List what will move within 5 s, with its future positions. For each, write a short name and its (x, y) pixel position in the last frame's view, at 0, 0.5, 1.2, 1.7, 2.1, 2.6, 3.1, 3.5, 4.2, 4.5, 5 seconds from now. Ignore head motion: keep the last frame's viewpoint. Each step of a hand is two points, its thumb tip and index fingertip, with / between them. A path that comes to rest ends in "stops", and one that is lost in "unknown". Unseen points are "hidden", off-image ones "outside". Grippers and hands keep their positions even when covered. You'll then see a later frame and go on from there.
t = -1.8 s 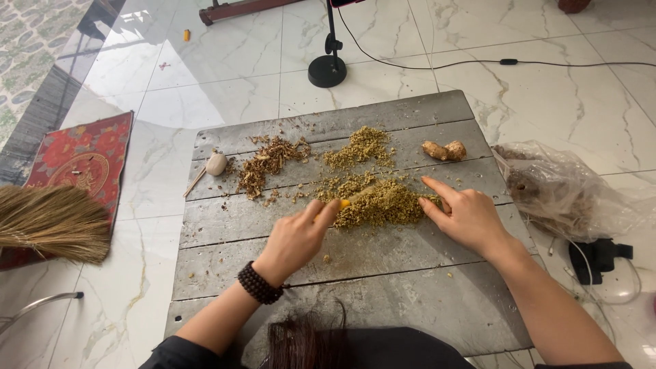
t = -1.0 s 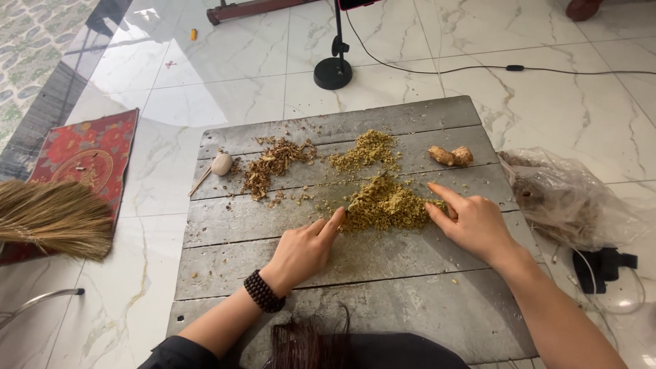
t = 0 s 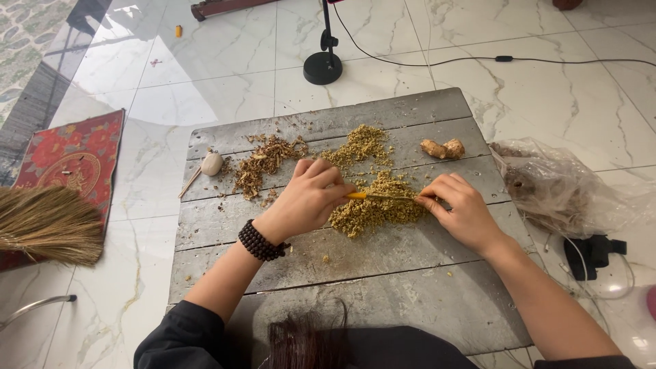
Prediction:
left hand: (350, 201)/(349, 193) (343, 199)/(343, 198) (348, 192)/(348, 190) stops
right hand: (417, 199)/(420, 199) (415, 205)/(419, 202) (419, 204)/(423, 204) (417, 207)/(424, 205) (420, 205)/(426, 203) (420, 207)/(428, 205) (419, 206)/(429, 199) (411, 201)/(428, 164) (412, 206)/(434, 158) (412, 201)/(436, 156) (413, 204)/(433, 165)

